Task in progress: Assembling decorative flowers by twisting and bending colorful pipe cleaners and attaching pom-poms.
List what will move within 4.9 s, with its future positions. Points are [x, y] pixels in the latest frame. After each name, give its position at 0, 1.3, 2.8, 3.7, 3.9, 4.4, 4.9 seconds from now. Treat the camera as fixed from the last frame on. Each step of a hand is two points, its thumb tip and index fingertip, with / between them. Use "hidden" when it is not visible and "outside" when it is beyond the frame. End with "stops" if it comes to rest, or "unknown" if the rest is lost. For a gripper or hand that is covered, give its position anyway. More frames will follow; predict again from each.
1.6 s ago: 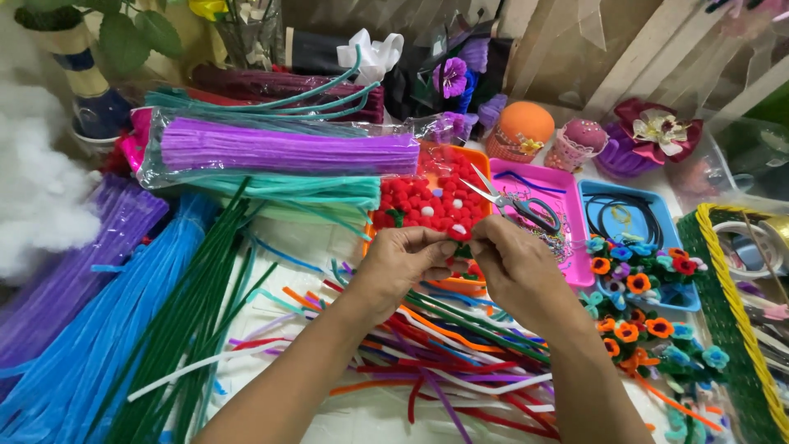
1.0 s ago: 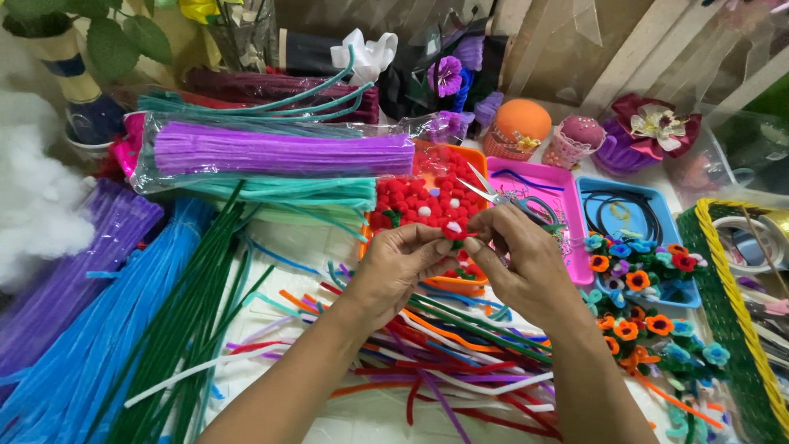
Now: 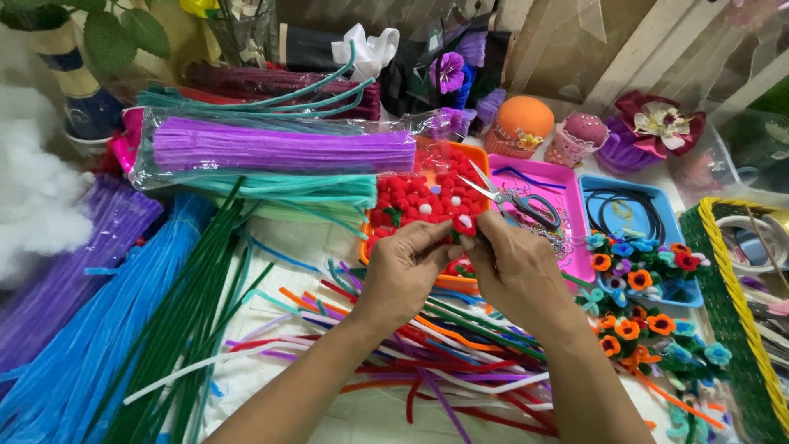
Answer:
red flower with white center and green stem: [465, 224] [451, 222] [500, 287] [462, 264] [465, 259] [472, 247] [461, 248]
left hand: [465, 251]/[462, 225] [448, 237]/[455, 226] [482, 288]/[473, 287] [445, 258]/[442, 261] [467, 281]/[458, 283] [454, 249]/[457, 248] [447, 260]/[459, 249]
right hand: [471, 240]/[478, 247] [461, 239]/[457, 243] [483, 241]/[478, 254] [479, 290]/[468, 293] [491, 272]/[478, 279] [472, 270]/[465, 286] [465, 270]/[451, 280]

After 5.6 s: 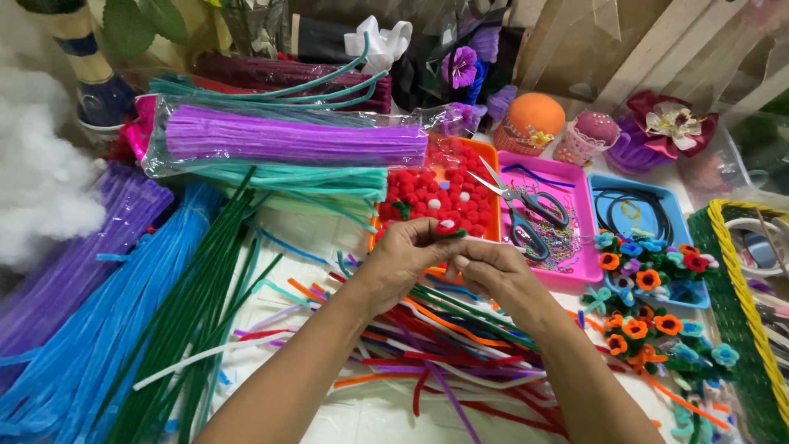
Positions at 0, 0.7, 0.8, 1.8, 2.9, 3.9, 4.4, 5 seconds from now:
red flower with white center and green stem: [448, 228] [440, 231] [438, 231] [446, 237] [473, 226] [459, 257] [458, 255] [466, 252]
left hand: [469, 242]/[462, 242] [462, 249]/[451, 238] [461, 250]/[450, 239] [460, 263]/[450, 254] [493, 252]/[486, 249] [470, 276]/[466, 278] [465, 278]/[463, 272] [464, 274]/[466, 266]
right hand: [465, 262]/[442, 260] [460, 263]/[449, 284] [455, 264]/[443, 284] [453, 268]/[441, 288] [482, 262]/[465, 271] [466, 294]/[458, 315] [461, 289]/[457, 314] [469, 283]/[460, 302]

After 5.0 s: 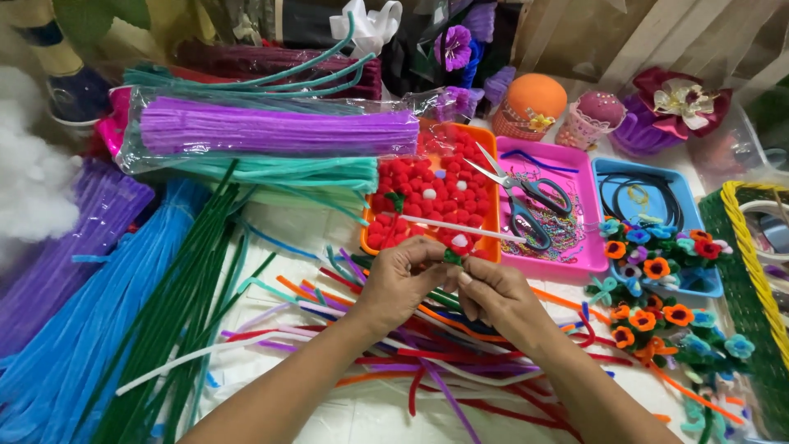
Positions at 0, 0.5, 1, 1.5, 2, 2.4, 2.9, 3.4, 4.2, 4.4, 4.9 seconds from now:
red flower with white center and green stem: [460, 244] [474, 266] [525, 228] [506, 203] [490, 206] [496, 201] hidden hidden [446, 218] stops
red flower head with white center: hidden hidden hidden hidden hidden hidden [443, 226] [440, 214] [429, 212] [428, 217] [424, 211]
left hand: [458, 267]/[460, 259] [459, 276]/[463, 283] [442, 252]/[452, 241] [434, 227]/[440, 219] [454, 249]/[454, 238] [446, 241]/[448, 228] [454, 230]/[462, 221] [455, 227]/[454, 212] [438, 226]/[438, 216] [436, 234]/[439, 224] [430, 229]/[428, 223]
right hand: [464, 277]/[455, 297] [459, 279]/[454, 260] [514, 248]/[504, 231] [500, 224]/[494, 212] [480, 222]/[477, 211] [495, 220]/[493, 209] [457, 244]/[456, 232] [453, 242]/[445, 248] [439, 290]/[445, 291] [444, 291]/[447, 291] [463, 275]/[455, 277]

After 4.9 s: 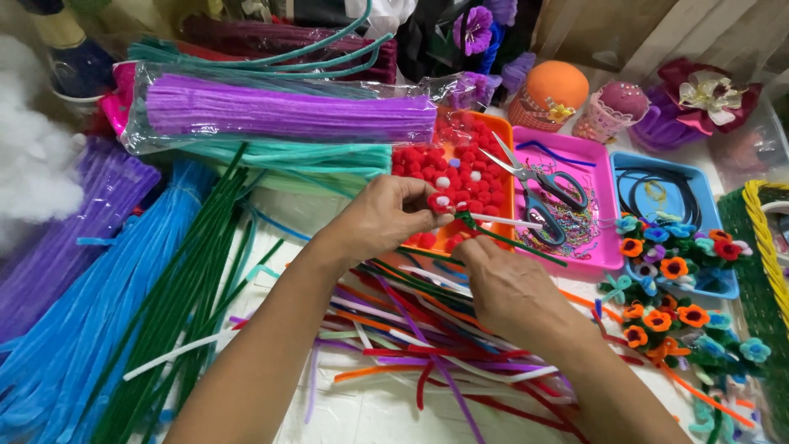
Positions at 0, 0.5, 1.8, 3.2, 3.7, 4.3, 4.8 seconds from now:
red flower head with white center: [441, 202] [451, 202] [477, 218] [473, 188] [528, 285] [478, 189] [526, 247]
dark green pipe cleaner: [438, 257] [495, 228] [502, 231] [484, 214] [518, 258] [470, 218] [542, 270]
left hand: [447, 221]/[446, 215] [457, 217]/[467, 220] [472, 228]/[475, 215] [457, 198]/[463, 190] [512, 274]/[502, 278] [463, 198]/[463, 198] [511, 245]/[508, 243]
right hand: [478, 270]/[469, 271] [546, 232]/[536, 229] [523, 230]/[522, 239] [508, 228]/[498, 234] [525, 230]/[521, 241] [480, 242]/[481, 249] [522, 233]/[515, 244]

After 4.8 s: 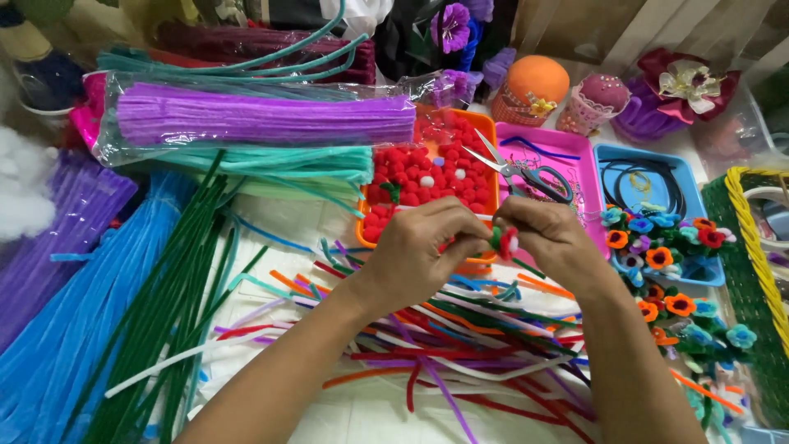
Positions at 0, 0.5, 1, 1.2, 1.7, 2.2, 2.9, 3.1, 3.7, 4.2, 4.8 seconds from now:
red flower head with white center: [508, 243] [473, 195] [513, 266] [494, 215] [472, 220] [460, 222] [436, 197] [438, 202] [424, 167] [482, 219] [473, 211]
dark green pipe cleaner: [524, 265] [461, 215] [500, 250] [500, 252] hidden hidden [505, 237] [514, 232] [516, 226] [504, 236] [488, 249]
small green pipe cleaner leaf: [469, 252] [469, 252] [469, 252] [469, 252] [469, 252] [469, 252] [504, 217] [514, 207] [547, 174] [498, 231] [491, 230]
left hand: [491, 242]/[488, 240] [448, 200]/[449, 199] [489, 256]/[489, 258] [472, 222]/[474, 217] [463, 231]/[474, 227] [458, 239]/[454, 241] [440, 216]/[440, 213] [442, 222]/[447, 212] [435, 185]/[433, 191] [489, 238]/[488, 238] [485, 229]/[484, 233]
right hand: [504, 229]/[497, 240] [468, 233]/[465, 237] [520, 231]/[502, 244] [500, 229]/[509, 244] [490, 235]/[483, 240] [483, 232]/[470, 248] [474, 253]/[475, 253] [496, 214]/[482, 220] [565, 178]/[556, 174] [508, 228]/[499, 229] [507, 235]/[494, 247]

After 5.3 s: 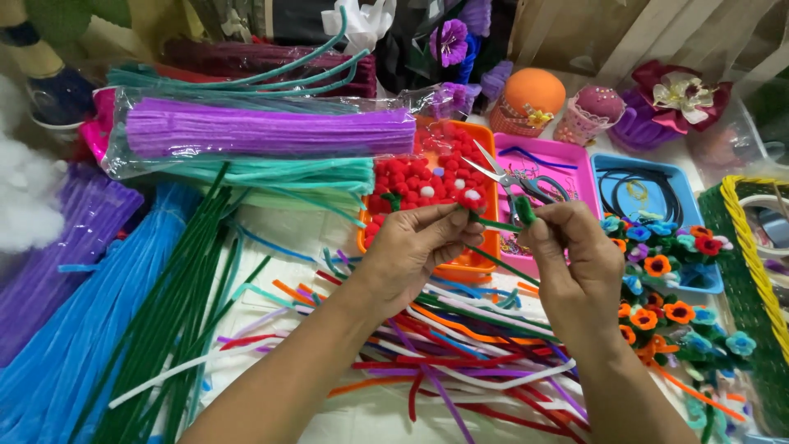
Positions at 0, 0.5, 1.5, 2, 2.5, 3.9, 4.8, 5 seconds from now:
red flower head with white center: [471, 197] [464, 199] [480, 212] [487, 206] [477, 201] [503, 232] [504, 226] [494, 222]
dark green pipe cleaner: [499, 226] [544, 172] [524, 188] [498, 208] [473, 227] [481, 242] [469, 247] [467, 248]
small green pipe cleaner leaf: [525, 210] [496, 215] [484, 216] [478, 216] [466, 207] [494, 228] [488, 226] [485, 222]
left hand: [464, 216]/[475, 210] [473, 219]/[475, 208] [478, 226]/[475, 214] [478, 229]/[474, 210] [458, 214]/[465, 196] [472, 229]/[476, 229] [468, 228]/[472, 229] [463, 222]/[461, 222]
right hand: [540, 224]/[530, 219] [512, 225]/[503, 226] [485, 231]/[478, 236] [497, 222]/[495, 205] [490, 242]/[477, 247] [478, 258]/[467, 256] [490, 243]/[481, 256] [465, 274]/[468, 287]

